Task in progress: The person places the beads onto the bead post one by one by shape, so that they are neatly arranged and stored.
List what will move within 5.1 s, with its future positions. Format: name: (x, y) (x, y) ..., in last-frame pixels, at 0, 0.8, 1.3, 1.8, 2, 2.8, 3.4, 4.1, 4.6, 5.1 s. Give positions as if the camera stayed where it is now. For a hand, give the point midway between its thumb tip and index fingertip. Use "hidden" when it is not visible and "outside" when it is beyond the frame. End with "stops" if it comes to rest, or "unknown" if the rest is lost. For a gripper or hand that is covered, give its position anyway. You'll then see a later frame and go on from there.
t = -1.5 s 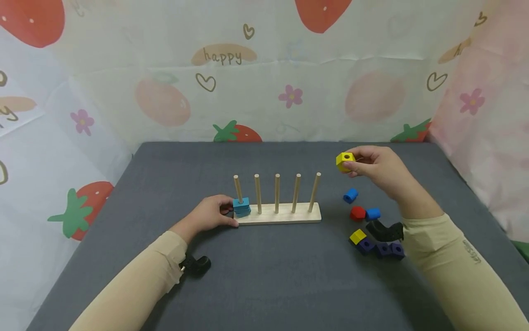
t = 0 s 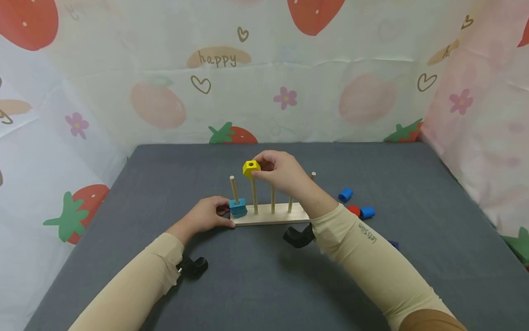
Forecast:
yellow trapezoid bead: (251, 169) (252, 177) (253, 189) (254, 200) (255, 204) (255, 209) stops
right hand: (249, 170) (253, 175) (256, 182) (256, 195) (255, 201) (256, 204) (258, 199) (257, 173) (278, 158) (320, 153)

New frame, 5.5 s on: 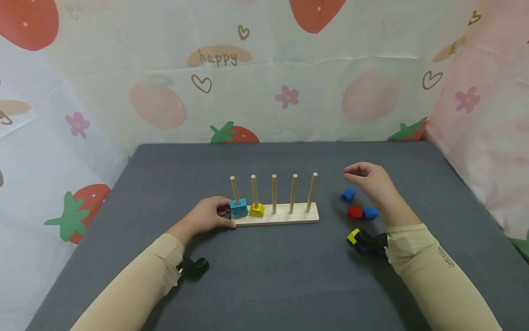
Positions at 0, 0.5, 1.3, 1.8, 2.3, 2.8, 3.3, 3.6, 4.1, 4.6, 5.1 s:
red hexagonal bead: (355, 212) (355, 212) (355, 214) (355, 213) (349, 176) (329, 154) (289, 157) (270, 163) (257, 167) (253, 171) (253, 179)
blue cylinder bead: (370, 213) (370, 213) (371, 220) (373, 225) stops
right hand: (335, 173) (341, 199) (347, 210) (346, 207) (340, 175) (321, 154) (284, 157) (266, 162) (255, 166) (251, 170) (250, 179)

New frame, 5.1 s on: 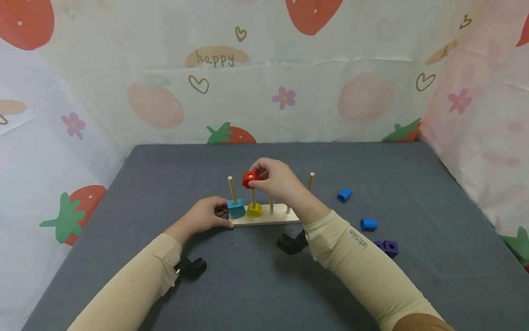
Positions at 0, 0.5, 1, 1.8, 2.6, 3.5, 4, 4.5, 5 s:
red hexagonal bead: (250, 179) (251, 183) (253, 196) (253, 202) stops
right hand: (248, 179) (251, 179) (252, 193) (253, 197) (257, 162) (323, 179) (338, 209) (342, 226) (337, 227)

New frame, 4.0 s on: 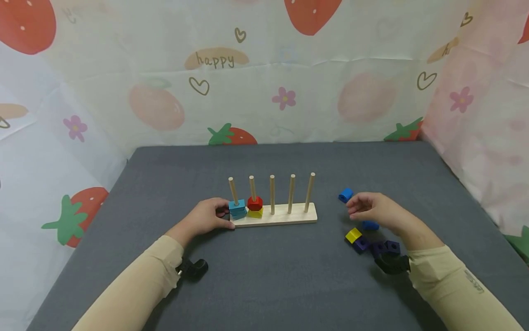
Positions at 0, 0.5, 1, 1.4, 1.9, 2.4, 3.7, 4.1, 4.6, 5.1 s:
yellow hexagonal bead: (353, 235) (353, 235) (347, 231) (345, 215) (341, 187) (328, 165) (253, 170) (252, 174) (253, 182) (253, 194)
right hand: (339, 209) (344, 227) (339, 228) (337, 213) (333, 187) (318, 166) (251, 170) (248, 173) (252, 178) (254, 188)

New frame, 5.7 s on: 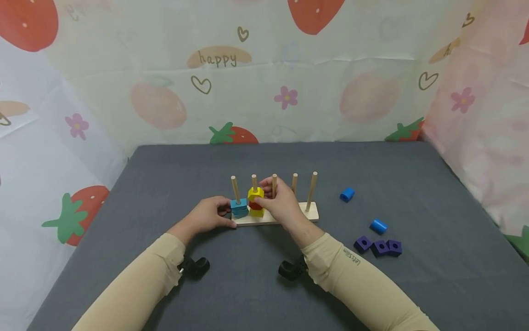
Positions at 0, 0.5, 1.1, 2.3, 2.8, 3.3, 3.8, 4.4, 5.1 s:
blue cylinder bead: (347, 194) (347, 194) (347, 194) (347, 194) (349, 196) (349, 196) (345, 174) (330, 151) (288, 155)
right hand: (255, 190) (255, 172) (287, 153) (338, 185) (336, 194) (337, 195) (332, 174) (317, 151) (279, 156)

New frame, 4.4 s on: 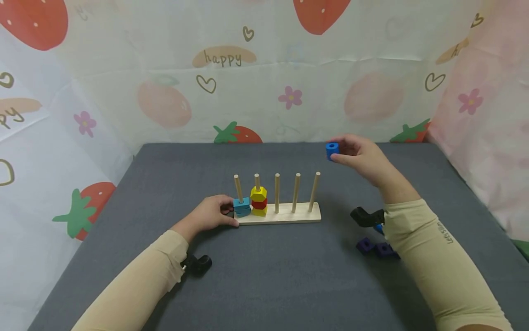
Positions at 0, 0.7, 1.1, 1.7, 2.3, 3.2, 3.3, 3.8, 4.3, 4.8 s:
blue cylinder bead: (332, 151) (290, 154) (278, 163) (276, 170) (277, 178) (277, 201) (277, 202) (277, 206) stops
right hand: (320, 151) (282, 155) (272, 164) (271, 173) (275, 176) (273, 199) (273, 199) (274, 202) (275, 202) (275, 193)

